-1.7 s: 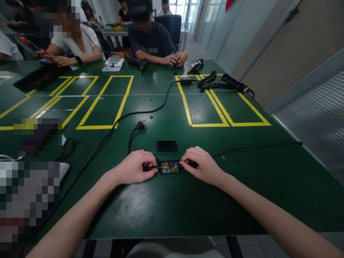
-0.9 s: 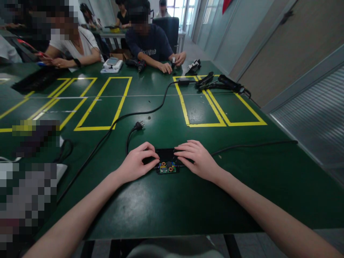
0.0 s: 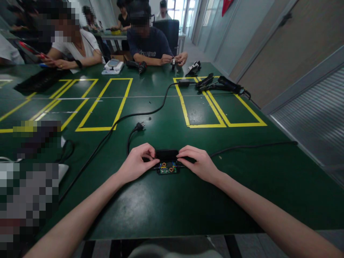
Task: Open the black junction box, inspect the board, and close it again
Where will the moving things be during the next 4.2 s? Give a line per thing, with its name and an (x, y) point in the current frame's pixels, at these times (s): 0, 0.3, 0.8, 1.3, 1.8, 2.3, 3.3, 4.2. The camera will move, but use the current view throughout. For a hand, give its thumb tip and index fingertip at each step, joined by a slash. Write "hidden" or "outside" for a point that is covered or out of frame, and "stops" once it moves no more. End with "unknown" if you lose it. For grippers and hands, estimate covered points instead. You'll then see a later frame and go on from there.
black junction box lid: (167, 154) (167, 156) (168, 156) (168, 158) (169, 169) (168, 166) (170, 166) (172, 164)
left hand: (160, 160)/(153, 160) (160, 161)/(155, 158) (159, 162)/(156, 159) (159, 163)/(157, 161) (154, 171)/(159, 166) (159, 173)/(163, 165) (172, 175)/(165, 167) (172, 172)/(166, 162)
right hand: (178, 158)/(176, 161) (179, 159)/(177, 163) (182, 161)/(179, 158) (180, 160)/(177, 158) (178, 175)/(176, 169) (175, 174)/(176, 168) (175, 173)/(177, 169) (176, 174)/(179, 166)

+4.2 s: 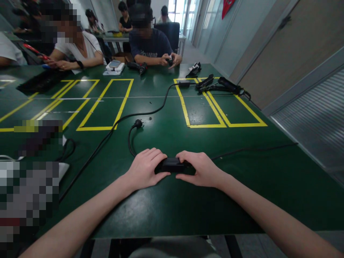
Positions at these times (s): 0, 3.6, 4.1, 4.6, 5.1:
black junction box lid: (172, 163) (254, 129) (231, 131) (166, 162) (168, 148)
black junction box base: (172, 170) (258, 135) (234, 137) (211, 152) (176, 175)
green circuit board with black power cord: hidden (261, 124) (238, 130) (173, 167) (172, 160)
left hand: (172, 172)/(166, 162) (165, 169)/(168, 165) (166, 168)/(168, 166) (172, 178)/(173, 158) (171, 170)/(170, 150)
right hand: (176, 173)/(179, 166) (262, 124)/(276, 121) (229, 132)/(234, 129) (170, 171)/(167, 164) (173, 162)/(168, 155)

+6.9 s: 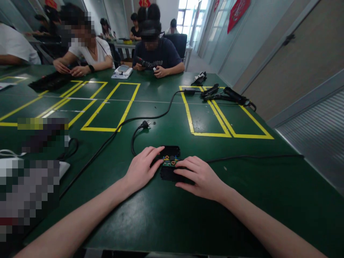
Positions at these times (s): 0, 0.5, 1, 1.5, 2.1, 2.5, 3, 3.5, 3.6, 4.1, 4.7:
green circuit board with black power cord: (170, 161) (171, 161) (171, 161) (171, 161) (171, 160) (172, 158) (173, 165) (172, 170) stops
left hand: (160, 158)/(165, 149) (163, 167)/(165, 151) (162, 167)/(164, 150) (162, 167)/(164, 153) (158, 161)/(161, 157) (159, 157)/(158, 159) (159, 162)/(155, 168) (156, 170)/(154, 173) (156, 171)/(155, 172) (157, 168)/(157, 171) (159, 169)/(162, 172)
right hand: (176, 182)/(174, 174) (180, 172)/(177, 159) (181, 166)/(177, 152) (183, 165)/(178, 153) (185, 160)/(183, 162) (186, 159)/(183, 160) (187, 162)/(186, 167) (185, 168)/(184, 170) (184, 169)/(185, 171) (184, 166)/(184, 170) (184, 170)/(182, 174)

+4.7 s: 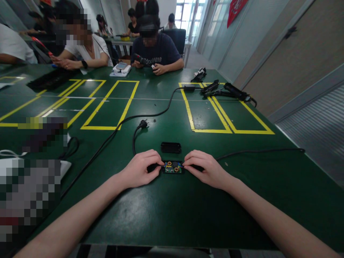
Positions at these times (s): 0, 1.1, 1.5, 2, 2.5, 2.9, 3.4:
black junction box lid: (171, 148) (173, 154) (174, 154) (174, 155) (174, 154) (174, 155) (175, 157)
left hand: (160, 166)/(163, 169) (164, 175)/(168, 158) (164, 175)/(169, 156) (164, 175)/(170, 156) (163, 175)/(170, 155) (164, 175)/(169, 158) (164, 175)/(169, 158)
right hand: (185, 167)/(183, 171) (185, 159)/(181, 159) (185, 158)/(182, 160) (184, 158)/(182, 161) (184, 158)/(182, 161) (185, 159)/(183, 163) (186, 162)/(187, 160)

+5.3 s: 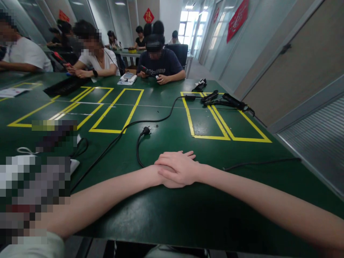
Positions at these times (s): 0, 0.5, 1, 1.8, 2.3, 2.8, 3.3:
black junction box lid: hidden hidden hidden (179, 179) (213, 137) (238, 135) (258, 134)
black junction box base: hidden hidden hidden (179, 184) (212, 140) (238, 138) (258, 137)

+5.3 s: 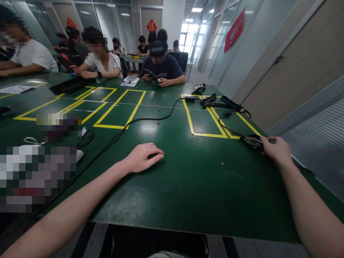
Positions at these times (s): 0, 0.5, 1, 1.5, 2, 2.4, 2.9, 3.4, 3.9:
black junction box lid: hidden hidden (230, 138) (166, 161) (169, 162) (169, 162) (166, 159) (168, 156) (168, 154)
black junction box base: hidden hidden (233, 143) (155, 184) (153, 184) (156, 180) (165, 177) stops
green circuit board with black power cord: hidden hidden (234, 138) (181, 158) (182, 158) (182, 158) (180, 162) (174, 166) (176, 165)
left hand: (163, 156)/(164, 156) (164, 156)/(164, 158) (166, 157)/(167, 159) (172, 173)/(173, 154) (157, 173)/(163, 166) (156, 176)/(166, 164) (170, 169)/(160, 158) (166, 179)/(168, 162) (167, 174)/(169, 160)

